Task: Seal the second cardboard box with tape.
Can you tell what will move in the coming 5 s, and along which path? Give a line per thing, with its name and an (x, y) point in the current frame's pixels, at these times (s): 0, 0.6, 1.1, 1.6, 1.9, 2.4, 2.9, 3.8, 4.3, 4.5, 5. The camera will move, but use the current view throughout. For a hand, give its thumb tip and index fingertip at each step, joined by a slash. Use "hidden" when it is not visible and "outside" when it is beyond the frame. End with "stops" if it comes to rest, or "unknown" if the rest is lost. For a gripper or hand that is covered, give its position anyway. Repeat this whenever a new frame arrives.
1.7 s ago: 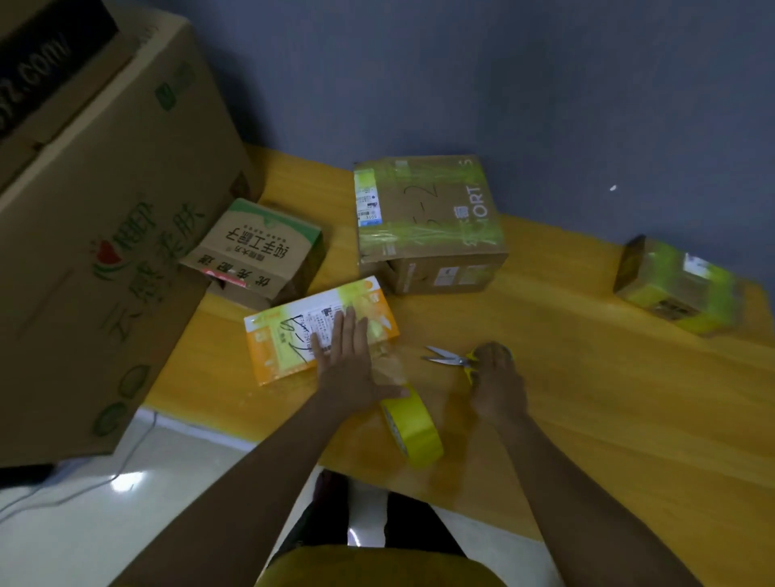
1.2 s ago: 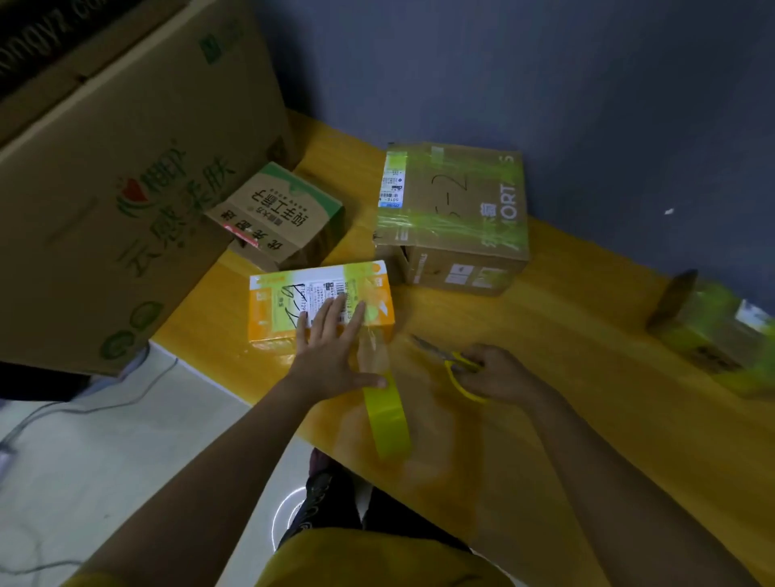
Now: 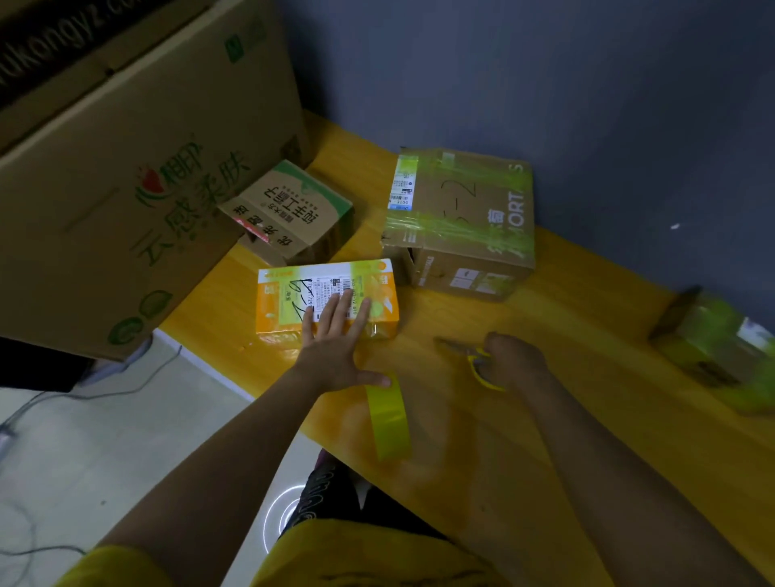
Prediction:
orange cardboard box with shipping label: (327, 300) (327, 303) (321, 298) (321, 298) (321, 298) (334, 299) (334, 345) (348, 347) (381, 374) stops
yellow tape roll: (389, 416) (388, 414) (462, 432) (541, 488) (547, 490) (542, 485) (542, 485) (542, 485) (541, 480) (544, 471) (626, 415)
left hand: (394, 383)/(368, 294) (390, 367)/(367, 296) (437, 399)/(463, 389) (498, 447)/(496, 448) (480, 401)/(485, 405) (359, 292)/(374, 267) (352, 301)/(347, 289) (360, 299)/(347, 268) (475, 393)/(491, 367) (526, 421)/(540, 397) (624, 420)/(638, 380)
right hand: (474, 360)/(492, 350) (389, 407)/(387, 392) (448, 478)/(460, 437) (525, 533)/(535, 486) (530, 515)/(540, 482) (376, 336)/(374, 343) (396, 336)/(393, 337) (403, 371)/(428, 362) (503, 501)/(520, 472) (519, 487)/(544, 457) (586, 441)/(599, 417)

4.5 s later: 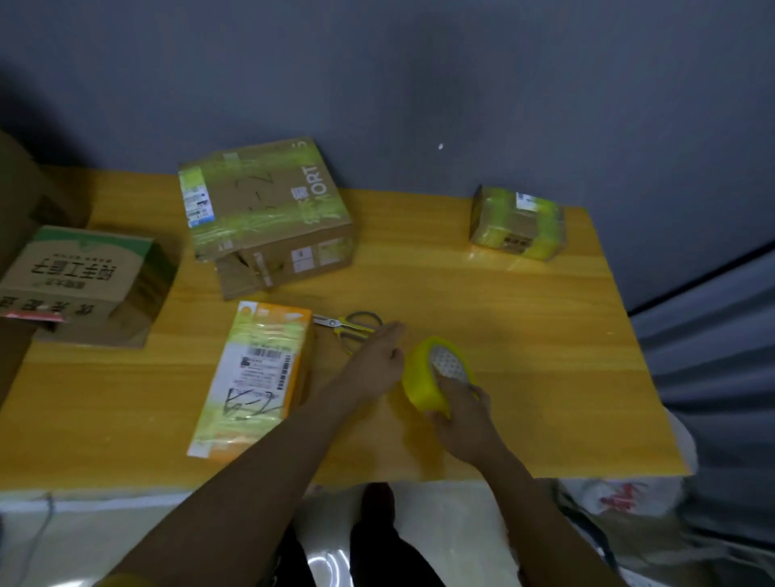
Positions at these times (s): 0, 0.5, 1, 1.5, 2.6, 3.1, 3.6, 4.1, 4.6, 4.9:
yellow tape roll: (436, 376) (452, 296) (450, 210) (438, 169) (399, 322) (336, 406) (369, 462) (351, 445) (355, 441) (358, 428)
left hand: (399, 346)/(404, 321) (442, 298)/(440, 264) (418, 185)/(419, 177) (398, 144)/(398, 142) (365, 276)/(350, 284) (274, 360)/(238, 379) (157, 411)/(121, 436) (161, 407)/(129, 430) (182, 406)/(157, 430) (212, 410)/(216, 420)
right hand: (421, 400)/(432, 367) (437, 332)/(438, 309) (429, 262)/(433, 224) (409, 230)/(411, 184) (397, 353)/(408, 345) (317, 404)/(334, 406) (329, 425)/(378, 456) (310, 431)/(355, 441) (308, 421)/(359, 423) (310, 409)/(345, 403)

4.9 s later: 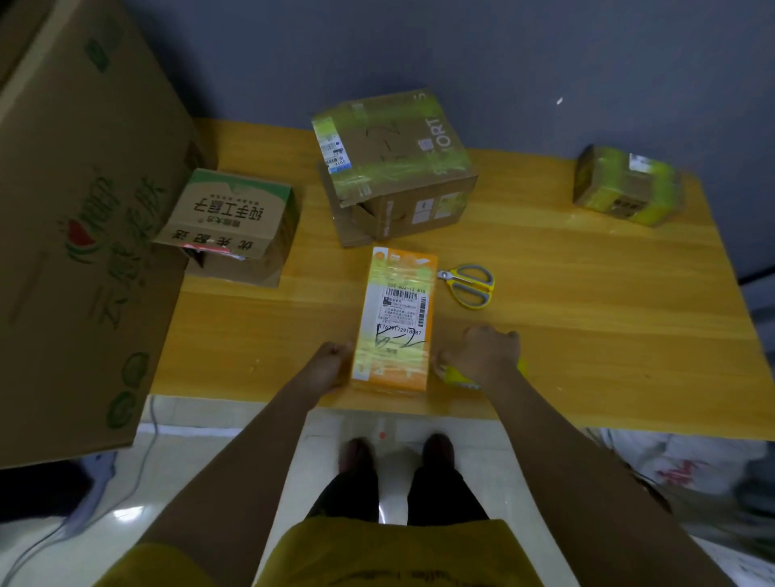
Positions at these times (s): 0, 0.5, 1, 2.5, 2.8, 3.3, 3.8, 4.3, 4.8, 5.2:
orange cardboard box with shipping label: (395, 318) (401, 317) (387, 310) (361, 295) (364, 302) (341, 301) (348, 299) (369, 313) (364, 309) (361, 308)
yellow tape roll: (480, 368) (481, 373) (455, 361) (455, 363) (442, 348) (397, 336) (460, 350) (445, 347) (430, 355) (469, 351)
left hand: (351, 341)/(349, 351) (425, 341)/(364, 309) (388, 357)/(340, 300) (402, 361)/(335, 293) (367, 355)/(324, 286) (355, 365)/(328, 290) (393, 315)/(333, 285) (353, 310)/(341, 299) (376, 314)/(354, 310) (404, 318)/(344, 290)
right hand: (440, 347)/(467, 345) (444, 348)/(466, 344) (443, 343)/(454, 349) (404, 339)/(436, 329) (399, 332)/(436, 341) (391, 313)/(425, 329) (408, 328)/(437, 320) (411, 325)/(458, 333) (417, 347)/(431, 354) (422, 340)/(459, 334)

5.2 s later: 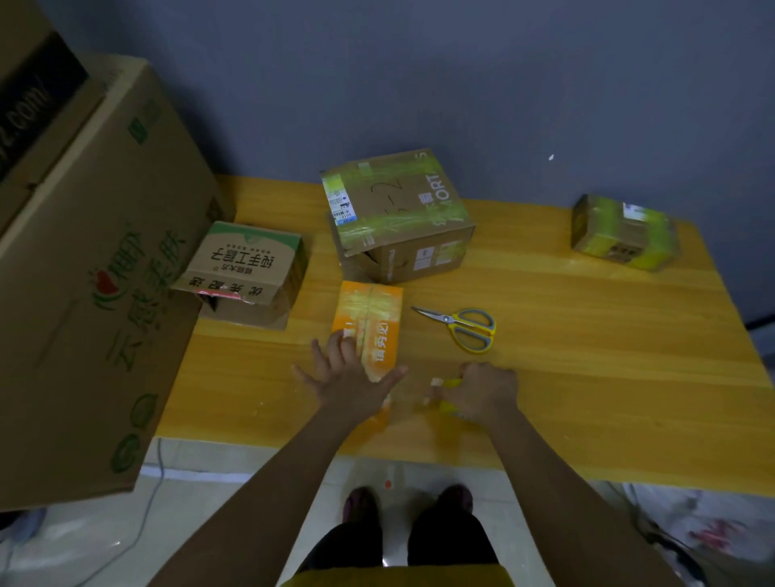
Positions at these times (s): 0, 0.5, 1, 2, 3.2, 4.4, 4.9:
orange cardboard box with shipping label: (364, 351) (372, 349) (370, 345) (366, 337) (367, 332) (358, 331) (346, 331)
yellow tape roll: (470, 397) (438, 385) (419, 385) (481, 394) stops
yellow-handled scissors: (459, 324) (459, 324) (459, 324) (461, 322) (434, 346) (467, 322) (467, 322)
left hand: (405, 362)/(348, 334) (351, 352)/(341, 337) (377, 355)/(361, 338) (434, 375)/(381, 342) (398, 371)/(373, 339) (398, 375)/(362, 325) (379, 379)/(354, 325)
right hand: (423, 385)/(461, 378) (422, 372)/(444, 379) (401, 372)/(427, 385) (465, 341)/(478, 342) (452, 371)/(456, 338) (410, 350)/(397, 335) (460, 407)/(453, 366)

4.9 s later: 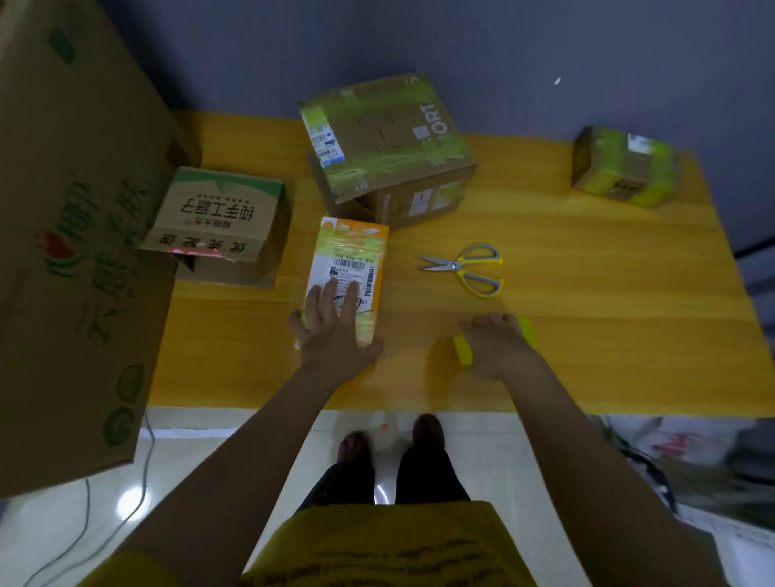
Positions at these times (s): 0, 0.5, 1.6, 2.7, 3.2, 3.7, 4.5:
orange cardboard box with shipping label: (344, 286) (353, 292) (378, 337) (372, 342) (412, 305) (621, 233) (561, 192)
left hand: (382, 334)/(352, 279) (350, 291)/(325, 266) (380, 325)/(358, 278) (396, 265)/(378, 264) (444, 236)/(439, 210) (732, 216)/(659, 182) (618, 151)/(562, 147)
right hand: (466, 357)/(456, 317) (444, 338)/(447, 308) (386, 282)/(391, 242) unknown

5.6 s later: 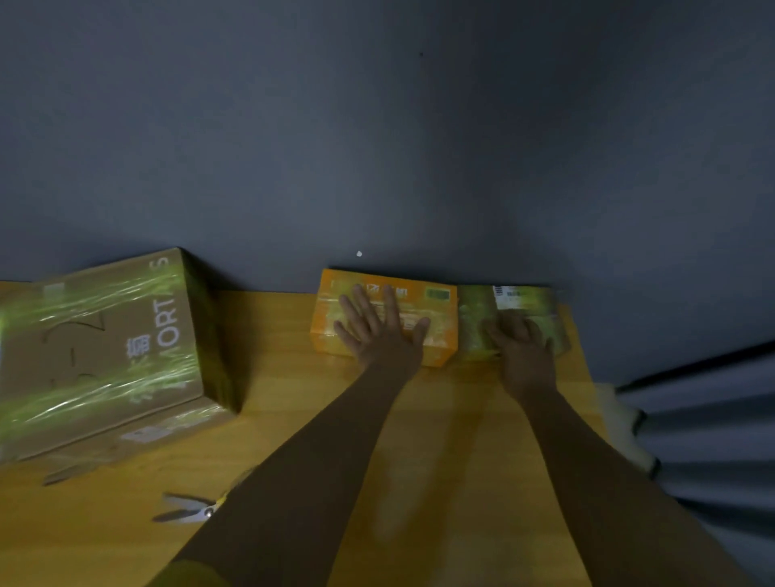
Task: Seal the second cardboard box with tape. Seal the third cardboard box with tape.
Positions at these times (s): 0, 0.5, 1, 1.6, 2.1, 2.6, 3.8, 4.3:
orange cardboard box with shipping label: (385, 317) (404, 307) stops
left hand: (423, 313)/(383, 281) (349, 375)/(345, 351) outside outside outside outside unknown
right hand: (512, 354)/(487, 315) (409, 405)/(392, 376) (6, 558)/outside outside outside outside outside outside

